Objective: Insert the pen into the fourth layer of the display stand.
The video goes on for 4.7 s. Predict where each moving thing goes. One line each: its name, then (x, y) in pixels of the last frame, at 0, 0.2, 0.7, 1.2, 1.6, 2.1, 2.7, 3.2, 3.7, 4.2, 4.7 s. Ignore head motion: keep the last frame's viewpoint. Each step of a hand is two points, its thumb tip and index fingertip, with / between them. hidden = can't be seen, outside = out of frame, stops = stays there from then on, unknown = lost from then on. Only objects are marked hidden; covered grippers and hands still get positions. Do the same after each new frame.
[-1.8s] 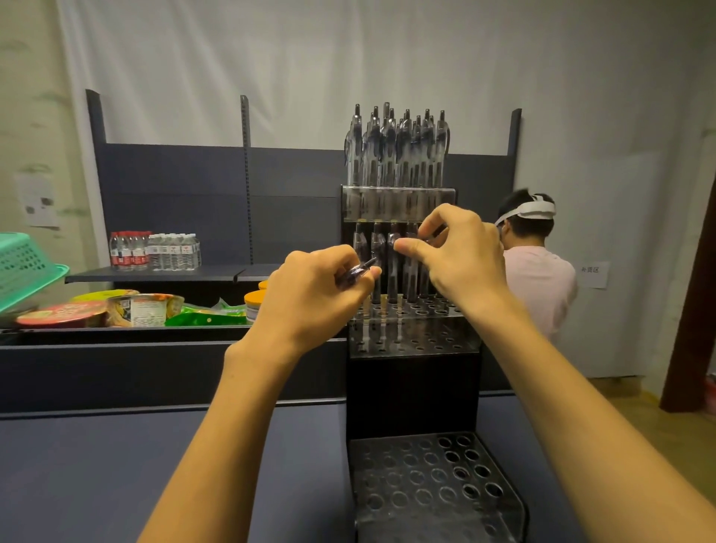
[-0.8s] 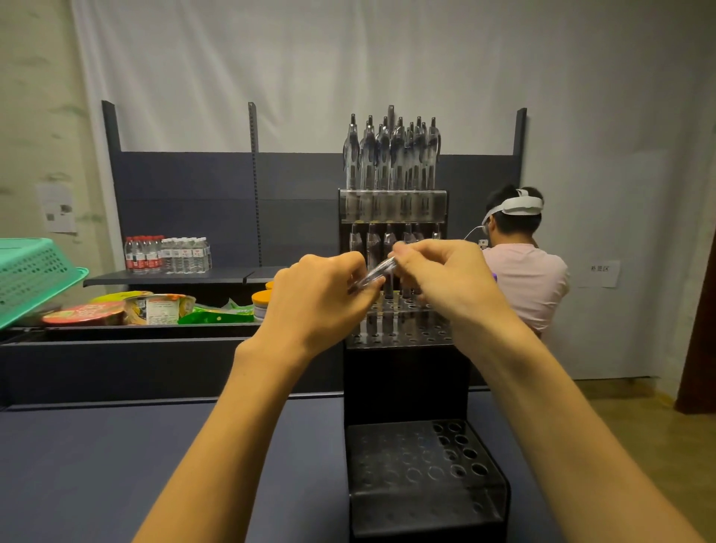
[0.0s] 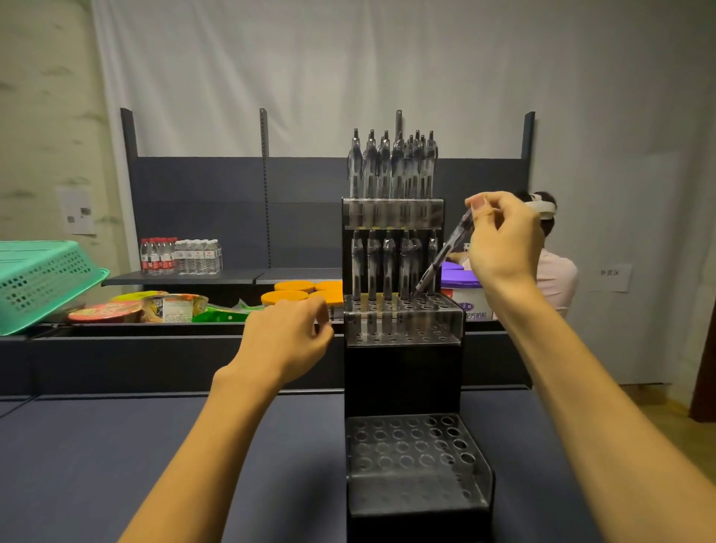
black gel pen: (444, 252) (447, 250) (429, 257) (421, 265) (418, 267) (421, 265) (418, 266) (420, 266) (419, 273) (407, 287) hidden
left hand: (333, 313)/(327, 313) (338, 320)/(330, 322) (343, 329)/(335, 334) (342, 335)/(336, 341) (340, 321)/(335, 328) (347, 323)/(340, 328) (354, 325)/(341, 330) (352, 323)/(342, 321) (355, 324)/(341, 324) (337, 317)/(331, 319) (139, 360)/(135, 365)
right hand: (481, 193)/(470, 198) (476, 190)/(466, 194) (433, 200)/(436, 204) (420, 212)/(422, 215) (412, 214)/(417, 219) (416, 217)/(421, 222) (403, 222)/(411, 227) (411, 223)/(416, 228) (414, 234)/(423, 235) (390, 230)/(396, 236) (145, 294)/(163, 294)

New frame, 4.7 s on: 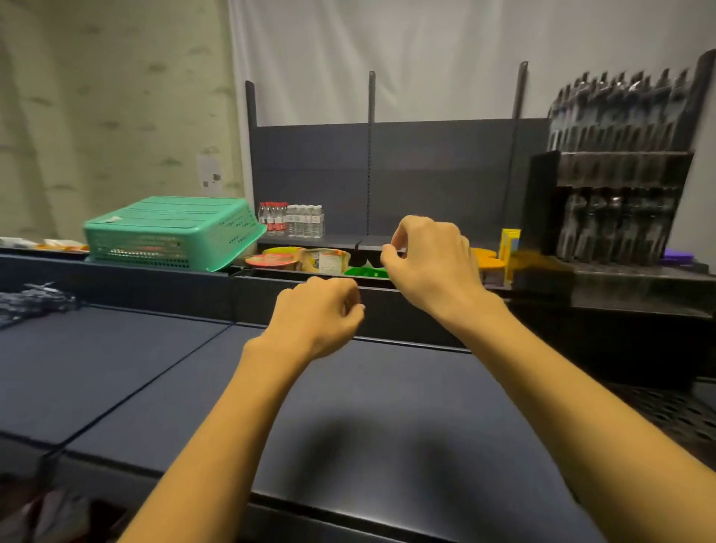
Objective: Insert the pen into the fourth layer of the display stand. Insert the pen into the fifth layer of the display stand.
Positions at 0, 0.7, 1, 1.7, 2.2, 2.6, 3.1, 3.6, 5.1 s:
bunch of black gel pens: hidden hidden hidden outside outside outside outside outside (8, 295)
left hand: (368, 298)/(359, 301) (100, 329)/(101, 328) (58, 325)/(64, 321) outside outside outside outside outside (0, 299)/(7, 289)
right hand: (383, 239)/(391, 241) (127, 291)/(144, 292) (105, 292)/(115, 291) (32, 302)/(34, 305) (30, 307)/(40, 311) (40, 305)/(46, 310) (41, 305)/(48, 311) (41, 305)/(48, 309) (41, 302)/(52, 306)

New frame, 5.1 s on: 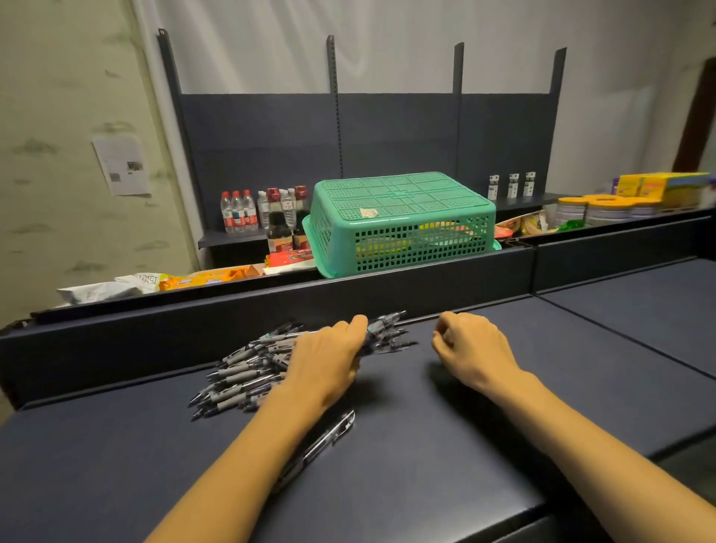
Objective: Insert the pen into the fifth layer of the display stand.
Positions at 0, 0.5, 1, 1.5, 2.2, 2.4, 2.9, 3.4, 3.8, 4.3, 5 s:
bunch of black gel pens: (364, 339) (463, 326) outside outside outside outside outside outside outside outside outside
left hand: (358, 348)/(358, 331) (453, 330)/(450, 307) outside outside outside outside outside outside outside outside outside
right hand: (435, 327)/(440, 329) (557, 315)/(560, 317) outside outside outside outside outside outside outside outside outside

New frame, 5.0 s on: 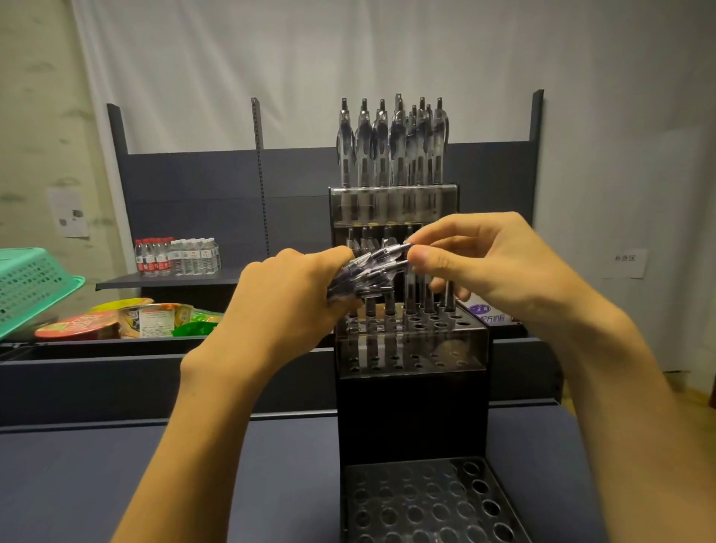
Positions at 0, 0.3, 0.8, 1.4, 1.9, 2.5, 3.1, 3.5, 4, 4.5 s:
bunch of black gel pens: (364, 274) (369, 273) (371, 269) (369, 270) (357, 274) (363, 272) (368, 274) (365, 273) (370, 263) (367, 255)
black gel pen: hidden (386, 252) (382, 244) (381, 237) (465, 217) (475, 242) (452, 277) (451, 290) stops
black gel pen: hidden hidden hidden hidden hidden hidden hidden hidden (407, 257) (413, 241)
left hand: (365, 294)/(352, 270) (372, 294)/(356, 273) (378, 308)/(361, 272) (376, 303)/(359, 273) (360, 301)/(348, 279) (380, 308)/(360, 283) (385, 305)/(364, 288) (385, 303)/(356, 293) (393, 294)/(367, 273) (394, 284)/(372, 258)
right hand: (415, 253)/(403, 250) (417, 241)/(406, 248) (413, 220)/(405, 232) (399, 226)/(385, 240) (521, 175)/(507, 189) (481, 181)/(488, 184) (440, 229)/(455, 235) (433, 247)/(468, 245) (422, 246)/(419, 264) (443, 210)/(431, 228)

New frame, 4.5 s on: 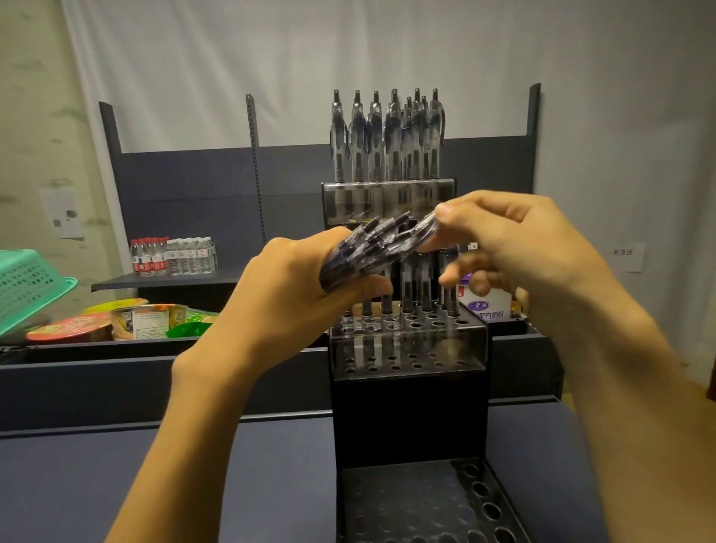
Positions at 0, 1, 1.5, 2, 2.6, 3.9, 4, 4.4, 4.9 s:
bunch of black gel pens: (361, 253) (353, 268) (353, 268) (352, 270) (347, 266) (347, 270) (347, 270) stops
black gel pen: (408, 237) (432, 262) (432, 288) stops
black gel pen: hidden hidden hidden (378, 265) (403, 233) (427, 251) (426, 250) (407, 292) (407, 292)
left hand: (389, 283)/(367, 256) (371, 297)/(352, 283) (375, 306)/(362, 290) (373, 301)/(360, 284) (375, 298)/(364, 279) (369, 309)/(343, 303) (369, 308)/(348, 301) (367, 309)/(350, 299) (372, 306)/(359, 292)
right hand: (439, 205)/(427, 224) (431, 207)/(429, 211) (425, 229)/(429, 202) (400, 266)/(389, 254) (445, 203)/(437, 217) (438, 186)/(443, 184) (423, 195)/(437, 174) (398, 227)/(400, 212) (389, 247)/(382, 245)

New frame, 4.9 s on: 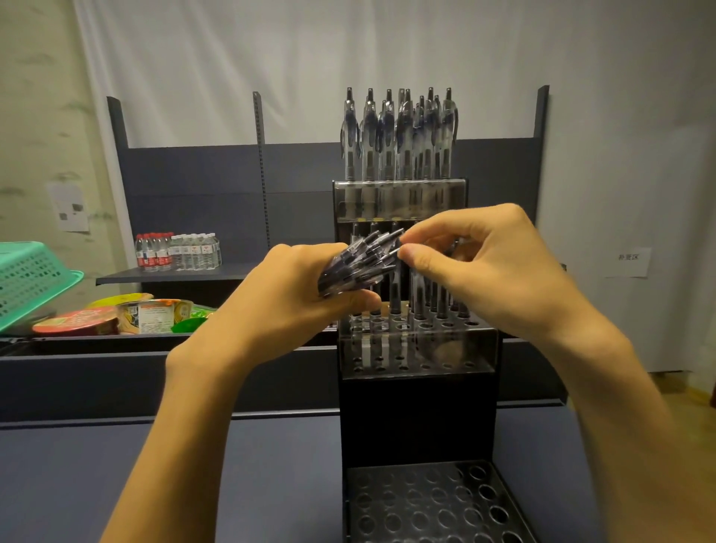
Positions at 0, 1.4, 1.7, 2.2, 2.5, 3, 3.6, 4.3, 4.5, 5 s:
bunch of black gel pens: (355, 264) (346, 260) (343, 260) (343, 264) (343, 259) (345, 256) (340, 248) (322, 256) stops
black gel pen: (383, 256) (422, 255) (397, 297) stops
black gel pen: hidden hidden hidden hidden hidden (368, 254) (381, 243) (412, 257) (421, 252) (420, 253)
left hand: (383, 305)/(370, 291) (371, 288)/(352, 291) (369, 292)/(357, 285) (369, 293)/(355, 289) (368, 290)/(354, 285) (378, 289)/(371, 267) (372, 277)/(365, 272) (345, 277)/(331, 275) (341, 276)/(328, 274) (346, 280)/(331, 279)
right hand: (401, 246)/(394, 244) (447, 189)/(440, 174) (410, 213)/(407, 198) (396, 236)/(384, 209) (395, 235)/(393, 229) (378, 254)/(375, 257) (409, 212)/(408, 227) (461, 182)/(462, 193) (467, 177)/(467, 189) (460, 177)/(460, 186)

